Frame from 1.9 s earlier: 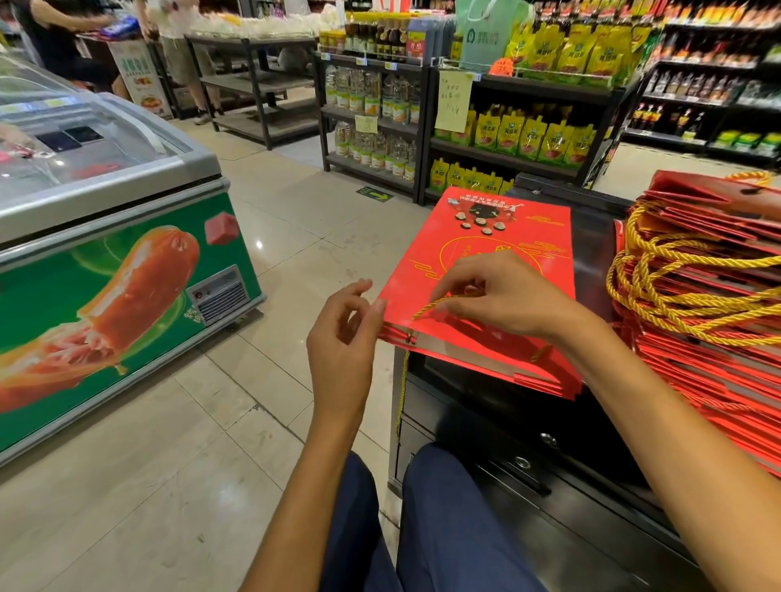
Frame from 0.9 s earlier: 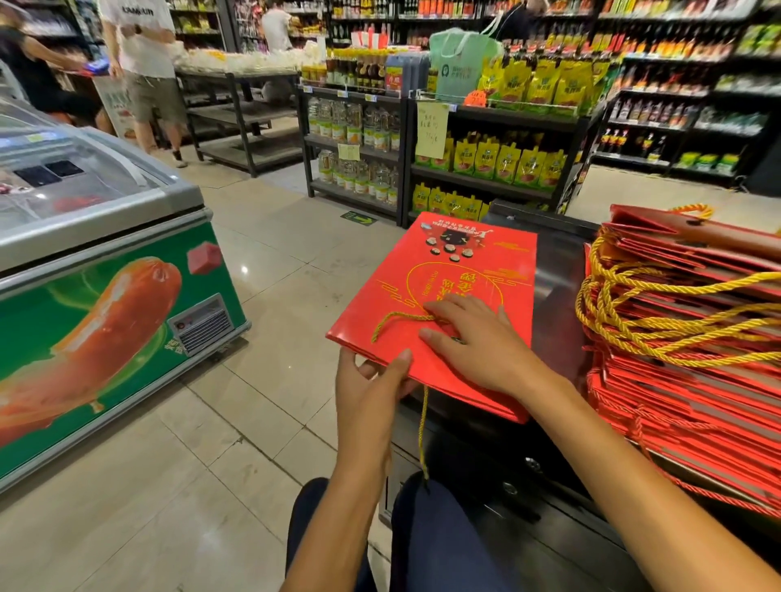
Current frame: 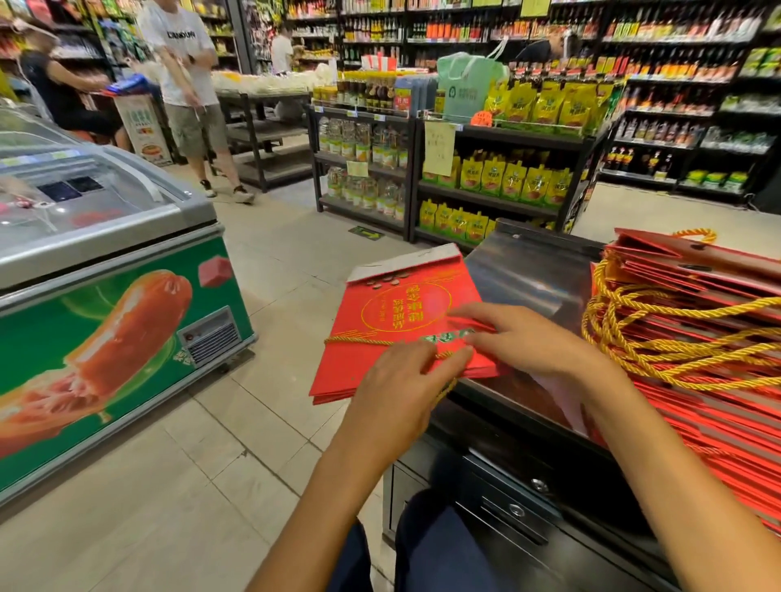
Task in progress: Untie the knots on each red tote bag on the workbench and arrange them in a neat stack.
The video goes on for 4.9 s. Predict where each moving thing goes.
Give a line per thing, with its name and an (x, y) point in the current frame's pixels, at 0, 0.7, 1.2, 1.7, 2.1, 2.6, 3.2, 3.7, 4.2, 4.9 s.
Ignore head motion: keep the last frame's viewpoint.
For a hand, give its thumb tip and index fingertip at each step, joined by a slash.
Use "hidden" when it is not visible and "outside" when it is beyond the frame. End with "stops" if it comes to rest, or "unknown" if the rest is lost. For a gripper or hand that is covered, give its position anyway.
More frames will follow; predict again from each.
red paper tote bag with gold rope handles: (403, 320) (463, 325) (465, 324) (462, 326) (461, 326) (462, 325) (460, 324) stops
left hand: (429, 377)/(461, 341) (390, 378)/(393, 374) (404, 399)/(401, 377) (406, 405)/(398, 371) (409, 407)/(397, 376) (406, 405)/(399, 374) (404, 400)/(397, 371) (392, 372)/(378, 348) (394, 370)/(390, 360) (394, 386)/(398, 376)
right hand: (462, 336)/(446, 317) (411, 349)/(416, 337) (513, 348)/(507, 346) (438, 385)/(424, 382) (433, 415)/(427, 404) (425, 382)/(409, 372) (416, 377)/(409, 382) (416, 378)/(398, 342) (409, 365)/(400, 352) (423, 368)/(411, 352)

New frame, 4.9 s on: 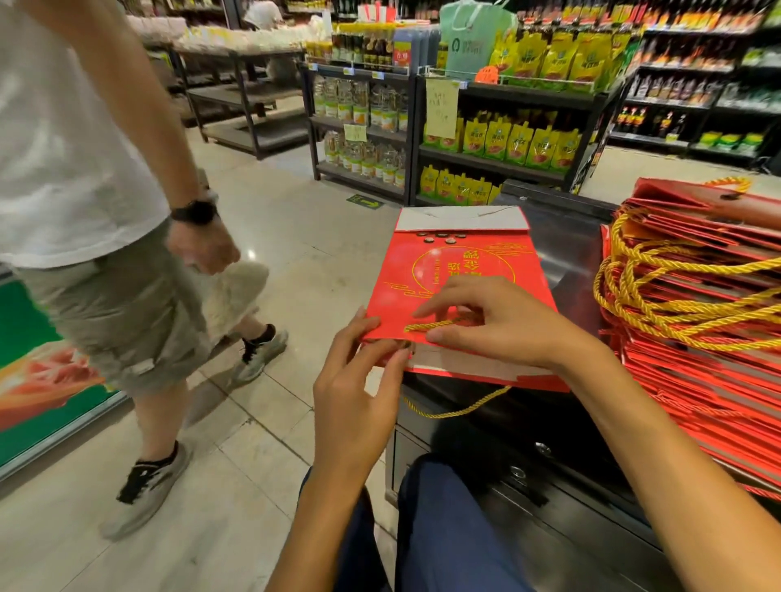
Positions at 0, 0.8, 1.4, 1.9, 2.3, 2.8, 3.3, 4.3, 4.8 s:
red paper tote bag with gold rope handles: (464, 283) (467, 290) (463, 298) (410, 259) (545, 66) (780, 232) (773, 223) (778, 263) (766, 268)
stack of red paper tote bags: (704, 323) (704, 323) (704, 323) (704, 323) (704, 323) (704, 323) (704, 323) outside outside
left hand: (397, 352)/(401, 342) (396, 337)/(384, 324) (398, 285)/(393, 293) (328, 241)/(330, 242) (440, 54)/(421, 90) (681, 193)/(641, 209) (739, 133)/(680, 153) (687, 234)/(671, 254) (670, 239)/(662, 261)
right hand: (427, 333)/(415, 317) (439, 295)/(435, 292) (511, 286)/(525, 292) (469, 250)/(470, 251) (650, 21)/(679, 37) outside outside outside outside

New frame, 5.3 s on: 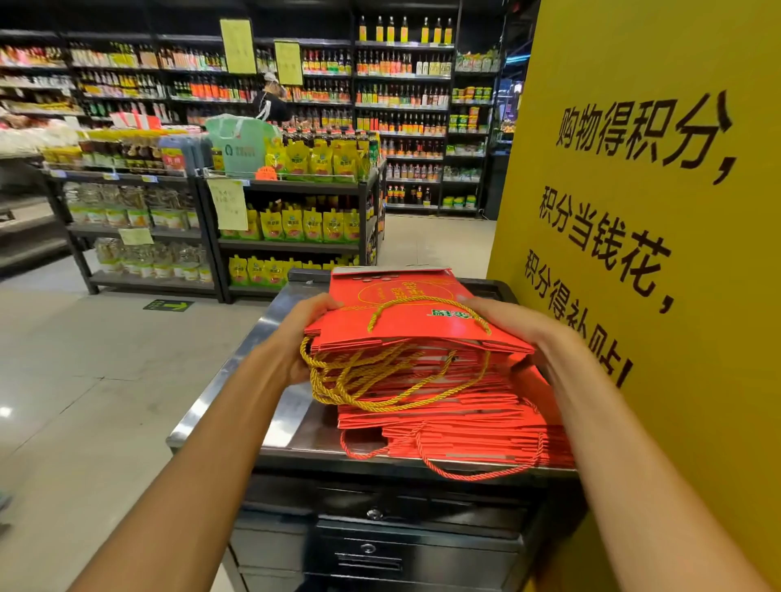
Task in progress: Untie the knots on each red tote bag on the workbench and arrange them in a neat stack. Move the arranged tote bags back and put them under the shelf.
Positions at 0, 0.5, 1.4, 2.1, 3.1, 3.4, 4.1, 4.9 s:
red paper tote bag with gold rope handles: (412, 310) (440, 307) (455, 309) (422, 314) (325, 309) (315, 303) (250, 240) outside
stack of red paper tote bags: (437, 388) (457, 391) (467, 390) (437, 394) (307, 370) (303, 351) (251, 266) outside
left hand: (349, 308)/(358, 319) (379, 302)/(386, 317) (389, 292)/(404, 310) (360, 311)/(368, 315) (271, 313)/(267, 315) (247, 302)/(257, 321) (191, 256)/(194, 267) outside
right hand: (455, 298)/(448, 327) (488, 297)/(483, 331) (502, 298)/(493, 331) (470, 299)/(460, 330) (385, 303)/(379, 329) (366, 322)/(367, 336) (291, 234)/(313, 248) outside/(55, 210)

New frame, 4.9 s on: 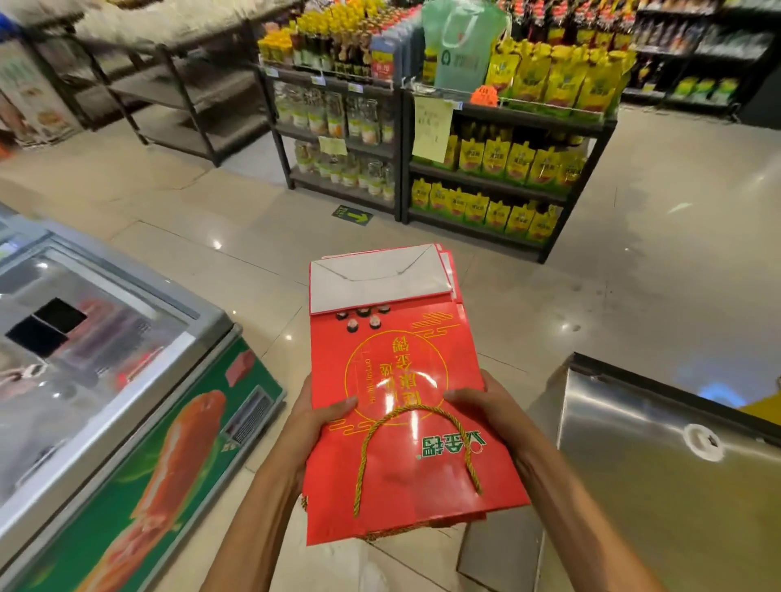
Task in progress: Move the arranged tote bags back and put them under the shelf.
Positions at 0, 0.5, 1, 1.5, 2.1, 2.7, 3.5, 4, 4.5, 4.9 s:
red paper tote bag with gold rope handles: (400, 388) (452, 302) (544, 210) (622, 165) (729, 133) (760, 101) (764, 63) (729, 54) (697, 59) (675, 81)
stack of red paper tote bags: (403, 417) (449, 320) (539, 222) (616, 173) (723, 141) (758, 108) (765, 67) (732, 57) (701, 61) (679, 81)
left hand: (361, 409)/(344, 370) (420, 307)/(415, 283) (518, 203)/(513, 196) (596, 159)/(594, 153) (710, 123)/(703, 124) (736, 97)/(731, 95) (755, 55)/(733, 64) (722, 53)/(703, 61) (694, 61)/(679, 65) (679, 80)/(665, 88)
right hand: (442, 399)/(444, 375) (492, 307)/(492, 307) (579, 206)/(581, 219) (652, 163)/(656, 176) (759, 136)/(758, 145) outside/(777, 113) outside/(770, 71) (747, 40)/(733, 57) (707, 51)/(700, 59) (681, 74)/(673, 81)

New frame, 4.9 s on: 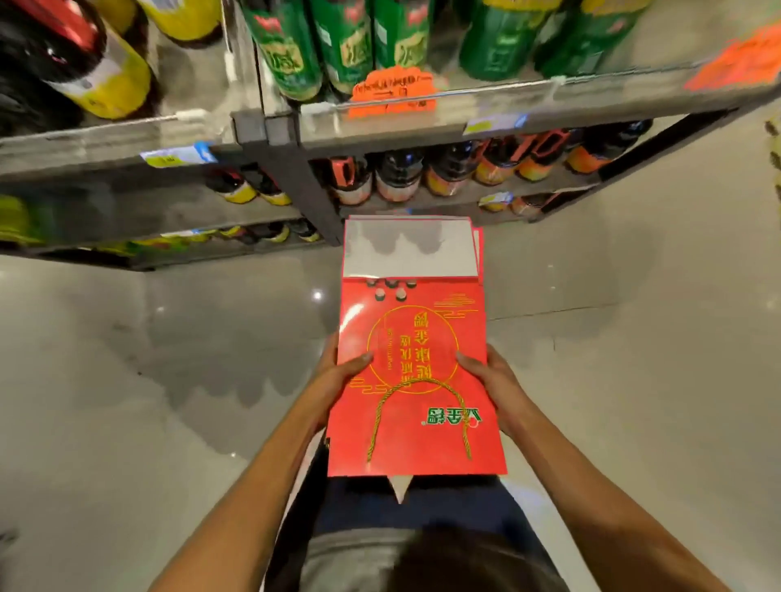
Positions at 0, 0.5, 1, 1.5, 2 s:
red paper tote bag with gold rope handles: (414, 348) (404, 319) (401, 267) (394, 228) (394, 210)
stack of red paper tote bags: (414, 360) (404, 327) (402, 275) (394, 251) (395, 244)
left hand: (376, 358)/(360, 327) (377, 333)/(364, 314) (379, 274)/(374, 263) (374, 231)/(373, 227) (371, 213)/(375, 219)
right hand: (455, 358)/(460, 345) (431, 320)/(435, 316) (423, 268)/(420, 265) (411, 225)/(411, 224) (410, 207)/(413, 207)

